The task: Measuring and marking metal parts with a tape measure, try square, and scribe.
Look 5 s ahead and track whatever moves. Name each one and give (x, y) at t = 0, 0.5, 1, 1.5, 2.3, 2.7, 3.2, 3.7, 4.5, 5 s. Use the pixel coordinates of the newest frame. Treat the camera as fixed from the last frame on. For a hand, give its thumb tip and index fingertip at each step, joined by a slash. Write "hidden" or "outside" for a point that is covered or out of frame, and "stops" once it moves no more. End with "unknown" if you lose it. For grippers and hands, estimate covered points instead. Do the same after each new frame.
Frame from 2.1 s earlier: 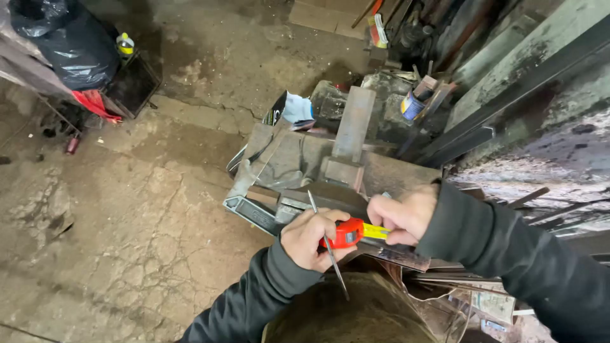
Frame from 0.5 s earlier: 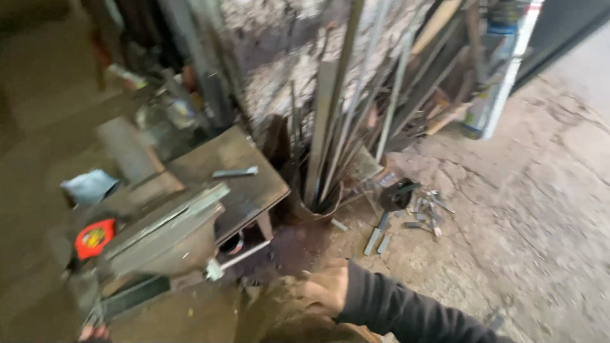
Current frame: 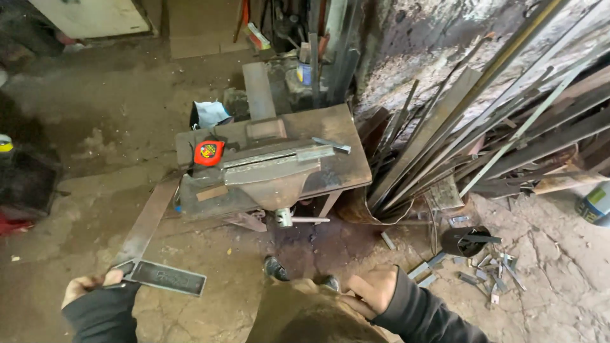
steel try square with black stock: (141, 240) (36, 231) (285, 147) (294, 128) (290, 125) (294, 126) stops
thin metal scribe: hidden hidden (266, 234) (299, 204) hidden hidden hidden (372, 154) (362, 135) (374, 131)
left hand: (120, 270)/(99, 288) (50, 286)/(34, 299) (290, 224)/(268, 222) (324, 200)/(300, 180) (323, 194)/(288, 162) (328, 196)/(303, 166) (331, 197)/(305, 168) (332, 193)/(306, 167) stops
right hand: (342, 300)/(353, 292) (246, 295)/(256, 266) (326, 217)/(335, 198) (336, 193)/(348, 154) (366, 209)/(365, 184) (406, 196)/(397, 201) (388, 207)/(401, 211) (397, 152)/(408, 175) (349, 123)/(370, 144) (353, 128)/(369, 146)

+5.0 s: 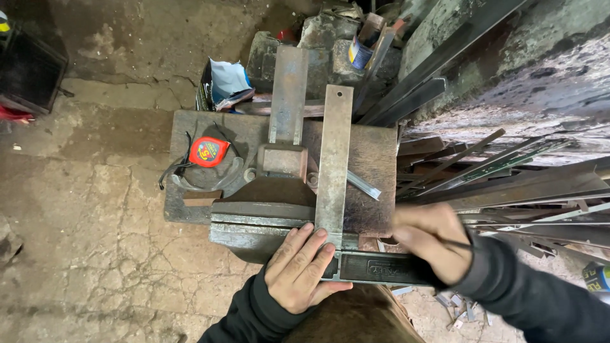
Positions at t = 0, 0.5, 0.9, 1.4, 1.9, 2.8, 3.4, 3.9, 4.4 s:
steel try square with black stock: (332, 189) (333, 190) (330, 192) (332, 191) (331, 189) (330, 193) (329, 191) (314, 188) (317, 189)
thin metal scribe: (438, 239) (460, 187) (426, 209) (385, 241) (380, 236) (377, 237) (426, 216) (430, 250) (434, 251)
left hand: (350, 284)/(327, 244) (351, 285)/(329, 246) (350, 286)/(328, 246) (349, 285)/(326, 247) (350, 285)/(326, 246) (348, 287)/(325, 249) (348, 283)/(324, 246) (331, 280)/(308, 244) (334, 284)/(311, 246)
right hand: (411, 228)/(421, 249) (448, 216)/(442, 180) (444, 221)/(432, 202) (379, 249)/(393, 237) (376, 246)/(389, 234) (373, 250)/(384, 235) (434, 218)/(440, 217) (410, 264)/(424, 275) (413, 265)/(429, 276)

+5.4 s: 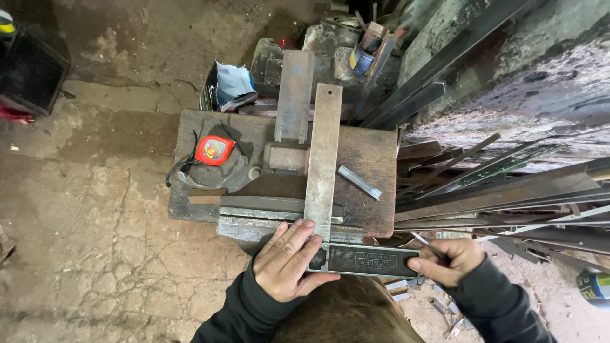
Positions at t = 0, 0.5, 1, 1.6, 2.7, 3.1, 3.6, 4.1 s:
steel try square with black stock: (320, 184) (321, 186) (319, 184) (315, 186) (304, 195) (127, 223) (185, 173) (159, 177)
thin metal scribe: (434, 250) (361, 233) (343, 227) (336, 234) (408, 278) (229, 319) (229, 192) (232, 187)
left hand: (337, 275)/(316, 235) (337, 276)/(316, 238) (334, 276)/(311, 236) (328, 275)/(307, 239) (304, 298)/(270, 254) (116, 266)/(119, 250) (169, 197)/(172, 183) (161, 208)/(149, 183)
right hand: (417, 264)/(427, 271) (362, 238)/(387, 228) (349, 235)/(368, 221) (349, 234)/(374, 222) (386, 280)/(379, 272) (259, 309)/(251, 294) (237, 213)/(259, 192) (302, 266)/(320, 255)

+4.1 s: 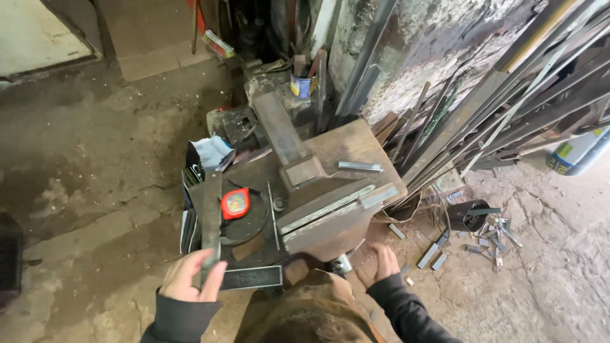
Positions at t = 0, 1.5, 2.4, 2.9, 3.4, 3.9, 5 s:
steel try square with black stock: (213, 238) (259, 277) (259, 277) (259, 277) (259, 277) (259, 277) (184, 265)
short grey metal angle piece: (378, 195) (372, 200) (374, 173) (374, 179) (369, 176) (366, 179) (380, 176)
steel vise handle: (343, 264) (343, 264) (320, 259) (348, 276) (334, 260) (303, 308) (338, 263)
left hand: (225, 265)/(206, 247) (363, 200)/(360, 194) (365, 173)/(366, 170) (366, 178)/(366, 175) (364, 176)/(364, 173) (352, 183)/(353, 168) (160, 296)/(171, 295)
right hand: (354, 265)/(363, 248) (392, 197)/(384, 204) (317, 257)/(312, 245) (363, 284)/(357, 275) (339, 254)/(345, 242) outside/(295, 300) (270, 236)/(276, 234)

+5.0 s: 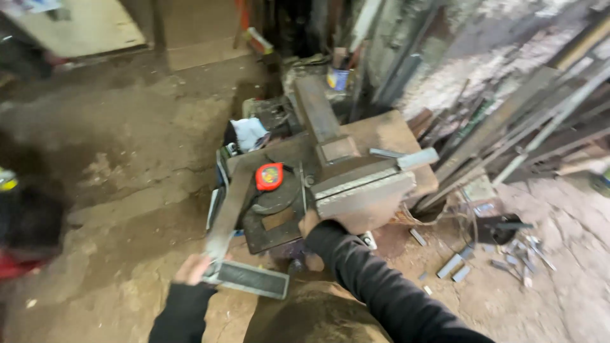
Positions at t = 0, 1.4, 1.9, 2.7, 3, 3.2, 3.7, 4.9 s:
steel try square with black stock: (225, 233) (405, 137) (413, 135) (418, 132) (417, 132) (415, 132) (420, 131) (415, 132)
thin metal scribe: (303, 189) (485, 237) (464, 233) (498, 243) (513, 247) (515, 246) (509, 248) (515, 252)
left hand: (204, 258)/(212, 259) (418, 205)/(434, 173) (427, 197)/(441, 171) (430, 193)/(445, 168) (431, 192)/(444, 167) (428, 192)/(442, 168) (429, 194)/(442, 167) (426, 197)/(439, 168)
right hand: (302, 219)/(308, 217) (485, 217)/(473, 228) (461, 223)/(454, 238) (485, 232)/(477, 244) (490, 232)/(487, 255) (490, 233)/(487, 254) (490, 231)/(482, 258) (487, 234)/(486, 260)

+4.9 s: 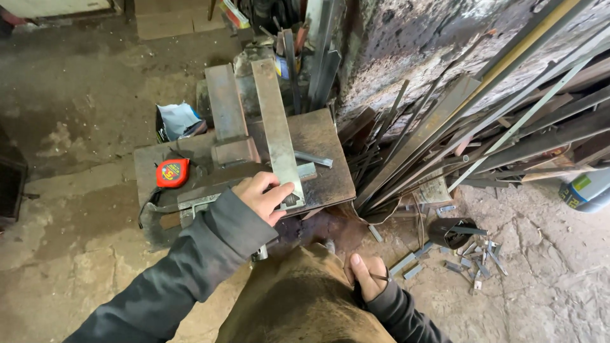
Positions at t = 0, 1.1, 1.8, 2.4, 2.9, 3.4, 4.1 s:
thin metal scribe: (376, 276) (368, 287) (382, 266) (382, 256) (346, 217) (335, 199) (369, 227)
right hand: (356, 255)/(354, 281) (346, 264)/(345, 290) (363, 237)/(356, 260) (372, 231)/(358, 246) (355, 201)/(341, 223) (332, 178)/(328, 207) (354, 200)/(355, 229)

